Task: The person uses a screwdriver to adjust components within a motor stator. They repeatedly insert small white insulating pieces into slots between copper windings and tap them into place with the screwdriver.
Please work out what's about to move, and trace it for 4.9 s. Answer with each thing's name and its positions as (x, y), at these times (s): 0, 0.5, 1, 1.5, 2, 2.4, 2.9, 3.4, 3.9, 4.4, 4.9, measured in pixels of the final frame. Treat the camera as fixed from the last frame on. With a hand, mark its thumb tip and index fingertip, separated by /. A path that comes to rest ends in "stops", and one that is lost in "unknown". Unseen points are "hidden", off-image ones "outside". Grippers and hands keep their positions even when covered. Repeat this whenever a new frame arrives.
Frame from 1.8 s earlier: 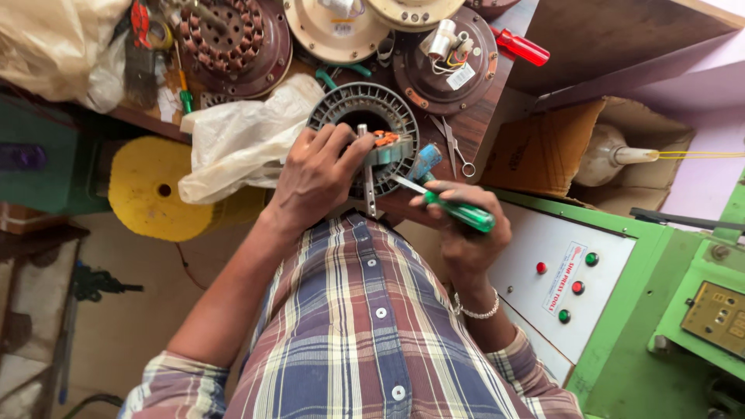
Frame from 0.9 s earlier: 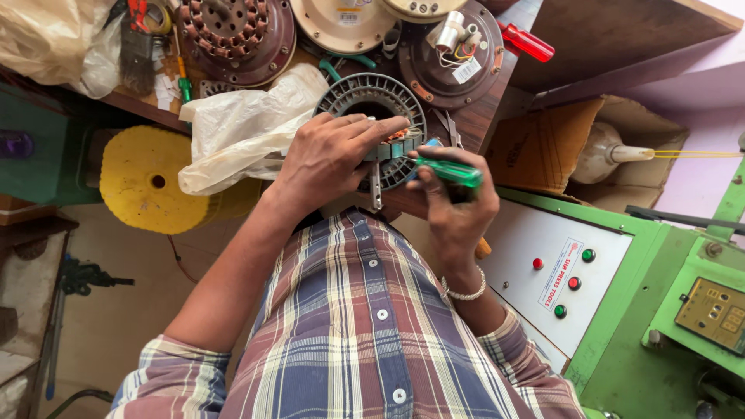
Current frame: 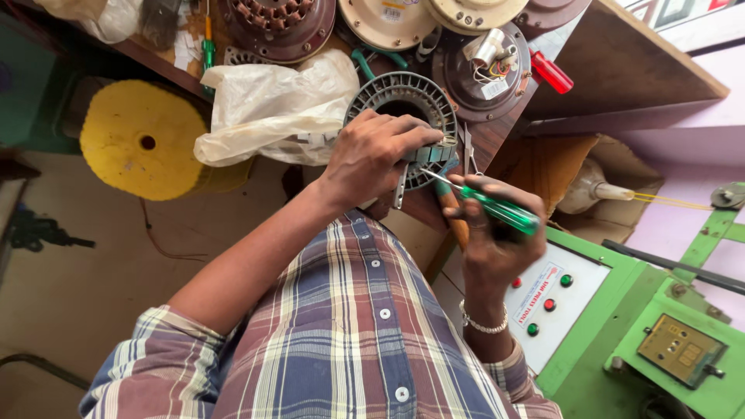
green-handled screwdriver: (487, 203) (454, 187) (462, 211) (464, 140) (462, 106) (460, 71) hidden hidden hidden hidden hidden
copper-wound stator with shaft: (417, 152) (416, 158) (417, 160) (424, 144) (430, 131) (433, 131) (433, 124) (420, 143) stops
left hand: (409, 154)/(436, 135) (414, 160)/(438, 138) (414, 164)/(443, 136) (412, 161)/(437, 118) (402, 153)/(430, 100) (402, 152)/(432, 105) (400, 156)/(413, 99) (318, 156)/(311, 153) (321, 125)/(322, 122) (314, 113)/(311, 107) (308, 123)/(306, 117)
right hand: (467, 196)/(487, 185) (431, 184)/(444, 171) (439, 195)/(461, 189) (454, 147)/(463, 124) (445, 162)/(445, 117) (425, 154)/(434, 105) (427, 168)/(458, 105) (520, 213)/(516, 206) (560, 223)/(549, 220) (573, 217)/(558, 211) (569, 209)/(550, 202)

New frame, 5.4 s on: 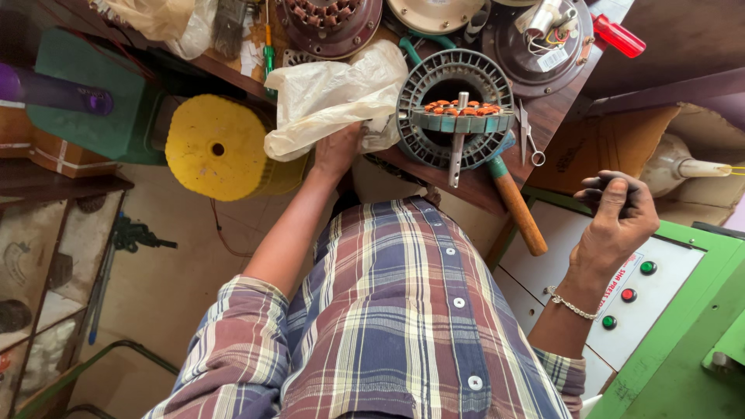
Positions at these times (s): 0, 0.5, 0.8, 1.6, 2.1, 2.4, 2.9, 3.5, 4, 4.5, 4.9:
small white insulating piece: hidden (362, 129) (394, 165) (413, 179) (421, 171) (434, 168) (457, 162) (439, 172) (434, 174) (431, 181) (447, 189)
left hand: (363, 129)/(363, 114) (357, 125)/(355, 122) (384, 166)/(384, 160) (406, 180)/(411, 176) (416, 169)/(414, 167) (427, 163)/(426, 158) (446, 163)/(453, 148) (430, 175)/(430, 174) (427, 174)/(424, 171) (429, 178)/(425, 171) (433, 208)/(451, 183)
right hand: (619, 175)/(605, 177) (628, 181)/(608, 183) (491, 191)/(474, 185) (424, 190)/(424, 177) (427, 175)/(428, 162) (436, 159)/(435, 155) (456, 163)/(459, 146) (440, 181)/(447, 173) (440, 176)/(438, 167) (428, 186)/(436, 171) (455, 187)/(452, 187)

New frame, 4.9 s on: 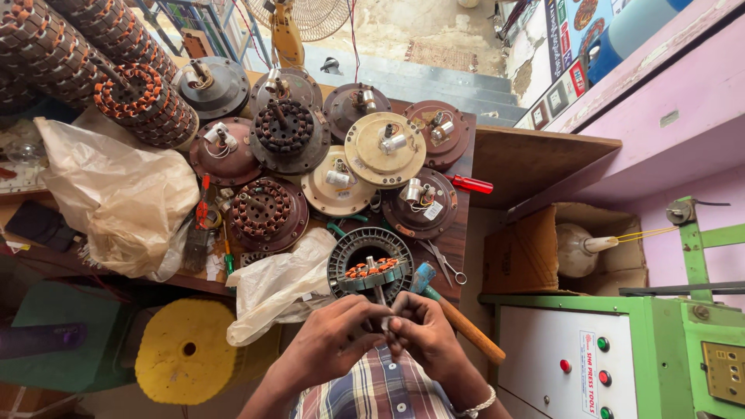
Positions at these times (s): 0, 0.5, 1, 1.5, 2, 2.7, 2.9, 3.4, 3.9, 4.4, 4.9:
copper-wound stator with shaft: (372, 275) (372, 275) (376, 273) (376, 257) (371, 261) (376, 264) (381, 265) (376, 269) (378, 272) (381, 280) (369, 307)
small white insulating piece: (388, 322) (401, 305) (412, 290) (391, 263) (384, 264) (386, 270) (386, 276) (387, 278) hidden hidden hidden
left hand: (380, 342)/(386, 318) (388, 335)/(381, 328) (376, 293)/(383, 254) (379, 270)/(383, 235) (374, 269)/(378, 245) (380, 276)/(384, 256) (378, 286)/(382, 258) (381, 287)/(374, 272) (383, 288)/(378, 272) (372, 296)/(378, 280) (385, 332)/(374, 277)
right hand: (394, 318)/(395, 319) (386, 328)/(387, 332) (416, 289)/(423, 286) (401, 268)/(397, 261) (392, 267)/(392, 257) (395, 273)/(394, 266) (394, 281)/(392, 273) (397, 288)/(388, 281) (389, 308)/(388, 279) (397, 297)/(388, 286) (386, 313)/(388, 277)

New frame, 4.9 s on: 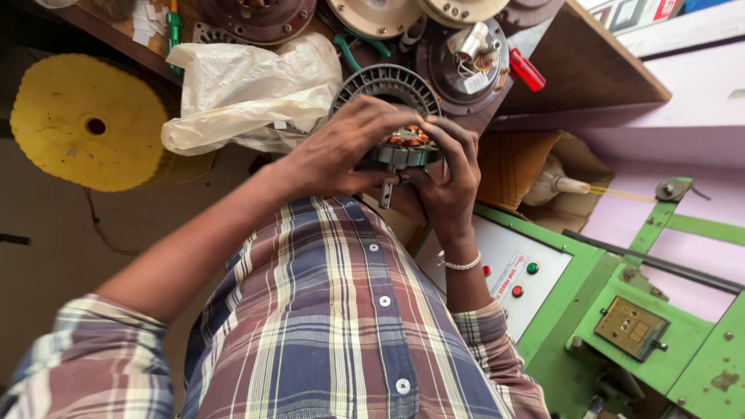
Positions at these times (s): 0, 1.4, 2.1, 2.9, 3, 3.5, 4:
copper-wound stator with shaft: (399, 150) (397, 145) (417, 124) (416, 127) (414, 124) (424, 123) (410, 115)
left hand: (389, 185)/(414, 117) (399, 158)/(389, 127) (402, 153)/(404, 108) (397, 139)/(426, 109) (398, 136)/(423, 110) (422, 144)/(433, 102) (412, 138)/(422, 108)
right hand: (398, 165)/(424, 125) (404, 159)/(421, 117) (471, 146)/(477, 120) (408, 99)/(424, 83) (399, 100)/(414, 84) (391, 101)/(398, 90) (408, 101)/(409, 84)

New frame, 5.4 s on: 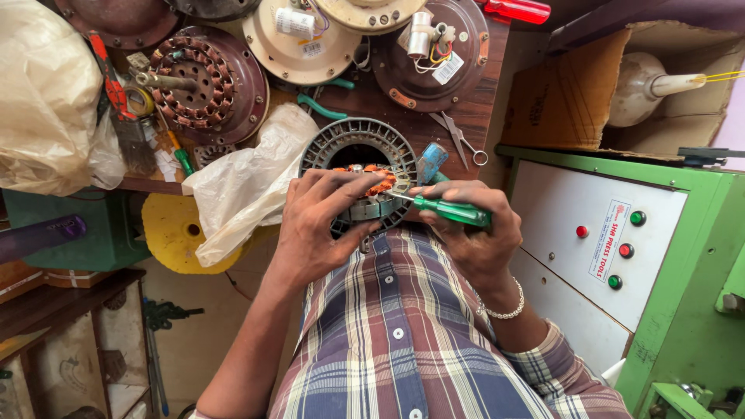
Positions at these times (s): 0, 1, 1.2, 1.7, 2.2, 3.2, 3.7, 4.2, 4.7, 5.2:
green-handled screwdriver: (445, 208) (485, 237) (471, 230) (453, 237) (451, 239) (462, 227) (441, 242) (434, 263) (446, 263) (425, 260)
copper-wound stator with shaft: (367, 198) (376, 199) (381, 196) (381, 195) (380, 193) (376, 197) (378, 202) (379, 206) (383, 208) (381, 214)
left hand: (368, 227)/(377, 174) (380, 222)/(385, 184) (383, 216)/(394, 181) (386, 211)/(393, 183) (381, 210)/(392, 184) (371, 215)/(384, 179) (371, 213)/(392, 184) (377, 215)/(391, 190) (376, 213)/(389, 194) (381, 217)/(387, 196)
right hand: (424, 215)/(448, 193) (474, 241)/(504, 220) (456, 232)/(481, 220) (432, 235)/(457, 221) (429, 232)/(455, 224) (451, 231)/(476, 215) (421, 239)/(438, 231) (413, 258)/(433, 252) (430, 261)/(452, 246) (408, 252)/(424, 242)

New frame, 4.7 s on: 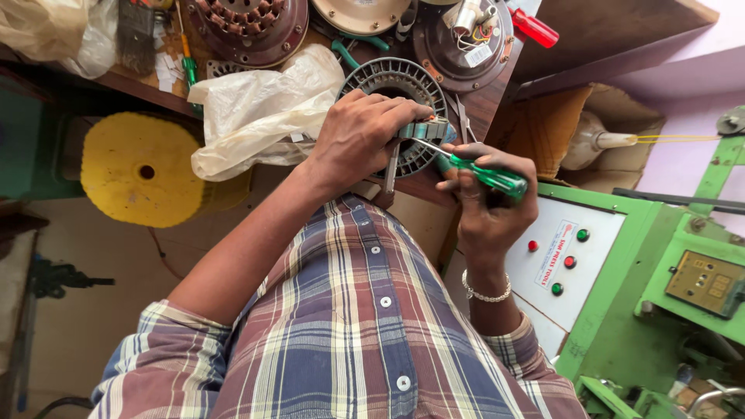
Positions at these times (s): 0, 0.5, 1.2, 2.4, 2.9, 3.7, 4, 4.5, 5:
green-handled screwdriver: (477, 171) (458, 167) (461, 192) hidden hidden hidden hidden hidden hidden
copper-wound stator with shaft: (410, 129) (411, 132) (412, 137) (406, 128) (402, 128) (409, 104) stops
left hand: (401, 133)/(424, 112) (408, 136)/(425, 111) (410, 143)/(424, 117) (394, 144)/(418, 95) (397, 144)/(410, 105) (302, 123)/(291, 117) (296, 119)/(290, 113) (285, 113)/(284, 108) (304, 98)/(288, 97)
right hand: (462, 168)/(485, 158) (441, 159)/(461, 149) (435, 181)/(452, 173) (420, 145)/(428, 93) (415, 150)/(413, 88) (519, 162)/(514, 161) (533, 169)/(529, 167) (534, 167)/(529, 171) (529, 169)/(522, 170)

